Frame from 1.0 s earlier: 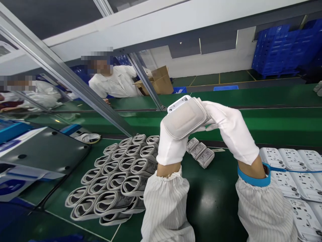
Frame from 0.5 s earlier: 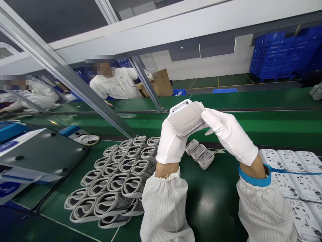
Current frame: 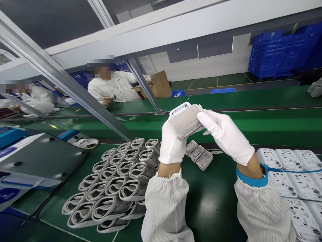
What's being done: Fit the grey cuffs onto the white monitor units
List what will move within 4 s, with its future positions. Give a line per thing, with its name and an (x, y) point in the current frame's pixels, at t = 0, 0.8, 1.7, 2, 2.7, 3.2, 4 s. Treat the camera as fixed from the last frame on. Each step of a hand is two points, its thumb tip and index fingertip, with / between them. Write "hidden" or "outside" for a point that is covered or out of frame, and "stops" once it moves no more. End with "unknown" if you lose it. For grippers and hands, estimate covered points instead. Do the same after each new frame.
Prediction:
white monitor unit: (180, 111) (174, 111) (176, 110) (177, 110) (172, 110) (176, 110) (178, 111)
left hand: (191, 112)/(191, 106) (174, 109)/(179, 105) (175, 110)/(180, 106) (180, 111)/(183, 107) (175, 110)/(177, 105) (181, 111)/(180, 104) (199, 115)/(185, 102)
right hand: (196, 112)/(189, 110) (191, 114)/(185, 109) (191, 113)/(186, 110) (194, 112)/(187, 109) (188, 116)/(184, 106) (187, 119)/(186, 107) (181, 137)/(201, 96)

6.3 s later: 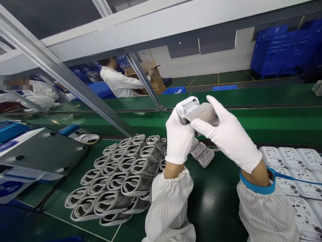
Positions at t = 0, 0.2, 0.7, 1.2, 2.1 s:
white monitor unit: (188, 108) (189, 108) (196, 111) (191, 110) (191, 108)
grey fabric cuff: (202, 115) (203, 114) (210, 115) (203, 117) (205, 116)
left hand: (202, 114)/(195, 100) (204, 115)/(197, 100) (212, 117)/(206, 102) (212, 113)/(200, 101) (206, 115)/(196, 100)
right hand: (193, 121)/(207, 96) (195, 121)/(208, 95) (205, 118)/(215, 96) (199, 130)/(209, 94) (192, 127)/(203, 96)

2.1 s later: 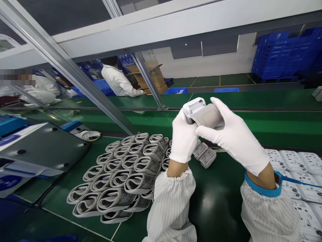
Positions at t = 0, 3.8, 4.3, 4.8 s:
white monitor unit: (194, 109) (273, 132) stops
grey fabric cuff: (207, 117) (275, 140) stops

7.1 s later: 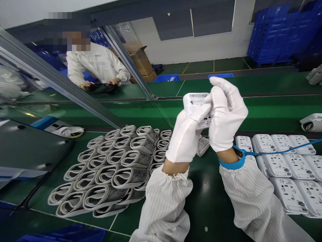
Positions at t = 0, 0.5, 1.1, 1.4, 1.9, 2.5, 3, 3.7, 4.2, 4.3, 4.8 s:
left hand: (211, 105)/(214, 96) (210, 105)/(211, 98) (207, 106)/(213, 103) (206, 107)/(214, 103) (206, 108)/(213, 103) (208, 106)/(214, 103) (208, 107)/(214, 102) (208, 105)/(214, 103) (209, 103)/(213, 96) (210, 104)/(213, 96) (210, 105)/(213, 100)
right hand: (216, 89)/(207, 77) (215, 88)/(207, 79) (214, 89)/(210, 82) stops

